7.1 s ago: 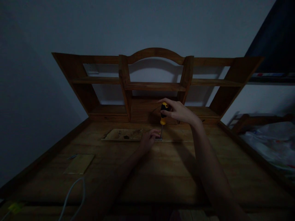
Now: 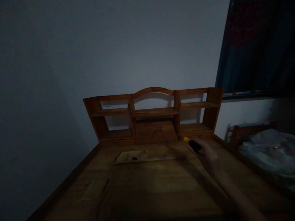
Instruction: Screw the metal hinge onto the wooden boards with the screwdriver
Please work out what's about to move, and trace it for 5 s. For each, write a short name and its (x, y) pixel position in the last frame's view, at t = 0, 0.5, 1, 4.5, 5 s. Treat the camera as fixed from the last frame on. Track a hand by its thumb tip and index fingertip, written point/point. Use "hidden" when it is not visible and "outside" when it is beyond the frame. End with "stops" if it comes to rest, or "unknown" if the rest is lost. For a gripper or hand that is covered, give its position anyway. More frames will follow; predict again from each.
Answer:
yellow and black screwdriver: (190, 143) (189, 148) (184, 153) (175, 159) (175, 159)
small square wooden board: (95, 189) hidden hidden (167, 170) (167, 170)
right hand: (191, 148)/(194, 140) (192, 154)/(192, 146) (185, 158)/(187, 152) (171, 167)/(174, 164) (171, 167)/(175, 164)

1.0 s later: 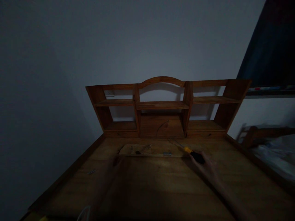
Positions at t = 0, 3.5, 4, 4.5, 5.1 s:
yellow and black screwdriver: (191, 153) (180, 158) stops
right hand: (192, 158)/(194, 152) (176, 165)/(179, 163) stops

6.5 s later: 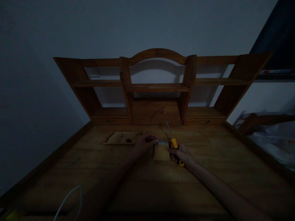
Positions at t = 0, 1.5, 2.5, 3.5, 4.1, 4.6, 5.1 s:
left hand: (158, 141)/(157, 139) (156, 143)/(162, 141) (156, 143)/(162, 140) (158, 142)/(159, 138) (160, 146)/(154, 156) (158, 150)/(152, 152) (159, 144)/(155, 150)

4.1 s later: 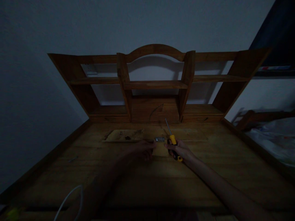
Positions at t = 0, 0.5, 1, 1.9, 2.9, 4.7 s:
yellow and black screwdriver: (173, 141) (173, 141) (172, 141) (190, 103) (168, 108) (156, 116)
left hand: (158, 143)/(153, 153) (157, 147)/(151, 149) (157, 141)/(154, 147) (157, 142)/(154, 146) (156, 142)/(156, 146) (157, 142)/(157, 146)
right hand: (165, 146)/(171, 144) (164, 147)/(170, 145) (164, 146)/(170, 144) (189, 109)/(188, 100) (163, 106)/(172, 99) (152, 112)/(150, 104)

